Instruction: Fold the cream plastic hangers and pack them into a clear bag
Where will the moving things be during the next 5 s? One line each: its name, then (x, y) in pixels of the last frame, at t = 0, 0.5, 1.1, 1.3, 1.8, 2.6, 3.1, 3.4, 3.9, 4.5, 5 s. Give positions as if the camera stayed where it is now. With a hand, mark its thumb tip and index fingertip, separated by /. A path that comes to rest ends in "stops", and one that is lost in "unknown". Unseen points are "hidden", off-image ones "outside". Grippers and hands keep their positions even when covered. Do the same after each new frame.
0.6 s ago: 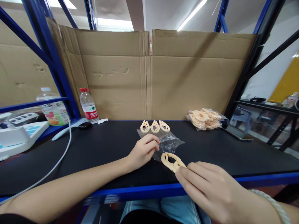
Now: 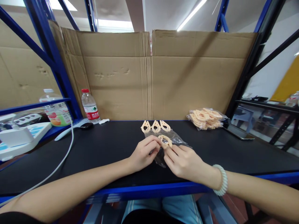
cream folded plastic hanger: (165, 142) (171, 139) (174, 139) (174, 139) (176, 138) (172, 139) (166, 141) stops
cream folded plastic hanger: (165, 126) (165, 126) (165, 126) (165, 126) (165, 126) (165, 126) (165, 125) (168, 127) (179, 137) (196, 164) (174, 170)
clear plastic bag: (168, 144) (169, 144) (171, 144) (171, 145) (173, 149) (173, 150) (170, 148) (170, 152) (169, 154) (163, 154) (161, 153)
left hand: (157, 147)/(159, 153) (160, 152)/(165, 153) (161, 147)/(167, 142) (159, 143)/(162, 140) (161, 147)/(164, 147) (159, 149)/(162, 149) (157, 153)/(162, 153) (165, 165)/(166, 166) (169, 172)/(174, 170) (149, 166)/(153, 165) (146, 165)/(153, 168)
right hand: (168, 156)/(169, 156) (177, 150)/(174, 150) (180, 148)/(178, 148) (181, 148)/(179, 148) (185, 149)/(182, 148) (182, 150)/(183, 154) (172, 122)/(163, 121) (174, 127)/(168, 126) (189, 144)/(180, 142) (226, 194)/(207, 181) outside/(191, 200)

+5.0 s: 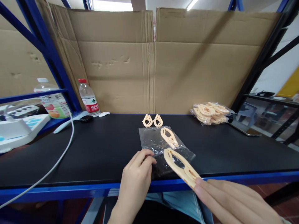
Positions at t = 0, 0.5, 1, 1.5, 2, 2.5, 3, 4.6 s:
cream folded plastic hanger: (181, 168) (172, 173) (163, 157) (153, 142) (151, 141) stops
cream folded plastic hanger: (158, 121) (158, 121) (158, 121) (158, 121) (158, 121) (158, 121) (157, 121) (192, 149)
left hand: (148, 160)/(156, 163) (149, 161)/(159, 158) (152, 162)/(160, 153) (151, 160)/(158, 151) (151, 160)/(158, 151) (150, 160)/(158, 151) (150, 161)/(158, 153) (151, 160)/(158, 154)
right hand: outside/(200, 201) (202, 218)/(183, 200) (181, 193)/(169, 179) (161, 159)/(156, 152) (160, 158)/(156, 155) (162, 169)/(154, 158) (165, 119)/(155, 117) (207, 154)/(195, 154)

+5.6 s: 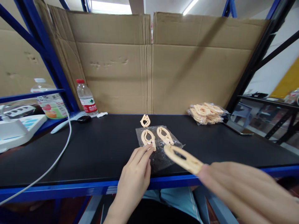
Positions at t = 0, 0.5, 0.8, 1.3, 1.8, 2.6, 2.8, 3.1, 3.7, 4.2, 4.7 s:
cream folded plastic hanger: (172, 140) (164, 136) stops
cream folded plastic hanger: (145, 121) (145, 121) (145, 121) (145, 121) (147, 121) (189, 139) (193, 145) (195, 159) (176, 165) (148, 138) (147, 140)
left hand: (149, 160)/(157, 148) (149, 160)/(156, 147) (148, 161)/(157, 148) (149, 161)/(158, 147) (148, 162)/(158, 148) (150, 160)/(157, 147) (150, 160)/(157, 147) (150, 160)/(157, 147) (149, 161)/(157, 147) (148, 161)/(156, 147) (137, 166)/(145, 153)

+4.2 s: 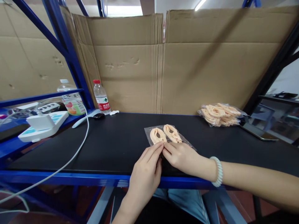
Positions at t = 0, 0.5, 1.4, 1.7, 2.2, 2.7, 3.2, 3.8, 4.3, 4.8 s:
cream folded plastic hanger: (172, 134) (172, 134) (173, 134) (172, 135) (171, 134) (172, 135) (171, 135) (174, 139) (182, 157) (191, 173)
cream folded plastic hanger: (158, 136) (157, 138) (157, 138) (157, 137) (158, 136) (159, 139) (160, 139) (162, 143) (164, 159) (171, 175)
clear plastic bag: (167, 140) (170, 146) (167, 141) (166, 140) (166, 139) (168, 141) (166, 140) (168, 145) (174, 166) (182, 187)
left hand: (158, 159)/(166, 146) (148, 163)/(156, 151) (149, 149)/(150, 145) (148, 150)/(152, 144) (171, 171)/(170, 148) (147, 153)/(167, 138) (154, 138)/(167, 137) (150, 146)/(169, 141) (143, 182)/(168, 156) (162, 182)/(176, 169)
right hand: (167, 152)/(163, 151) (203, 144)/(192, 136) (184, 138)/(182, 139) (183, 141)/(180, 135) (188, 146)/(179, 142) (193, 144)/(180, 130) (178, 135)/(169, 136) (183, 141)/(173, 140) (209, 184)/(185, 155) (200, 185)/(191, 171)

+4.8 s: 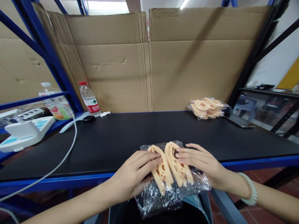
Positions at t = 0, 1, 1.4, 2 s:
cream folded plastic hanger: (178, 164) (197, 103) (214, 94) (214, 99)
cream folded plastic hanger: (160, 168) (184, 106) (204, 96) (202, 102)
clear plastic bag: (170, 177) (188, 102) (207, 94) (207, 101)
left hand: (152, 175)/(164, 162) (185, 99)/(185, 101) (204, 89)/(203, 91) (197, 96)/(197, 99)
right hand: (187, 173)/(178, 162) (191, 96)/(193, 99) (204, 88)/(208, 91) (213, 90)/(215, 92)

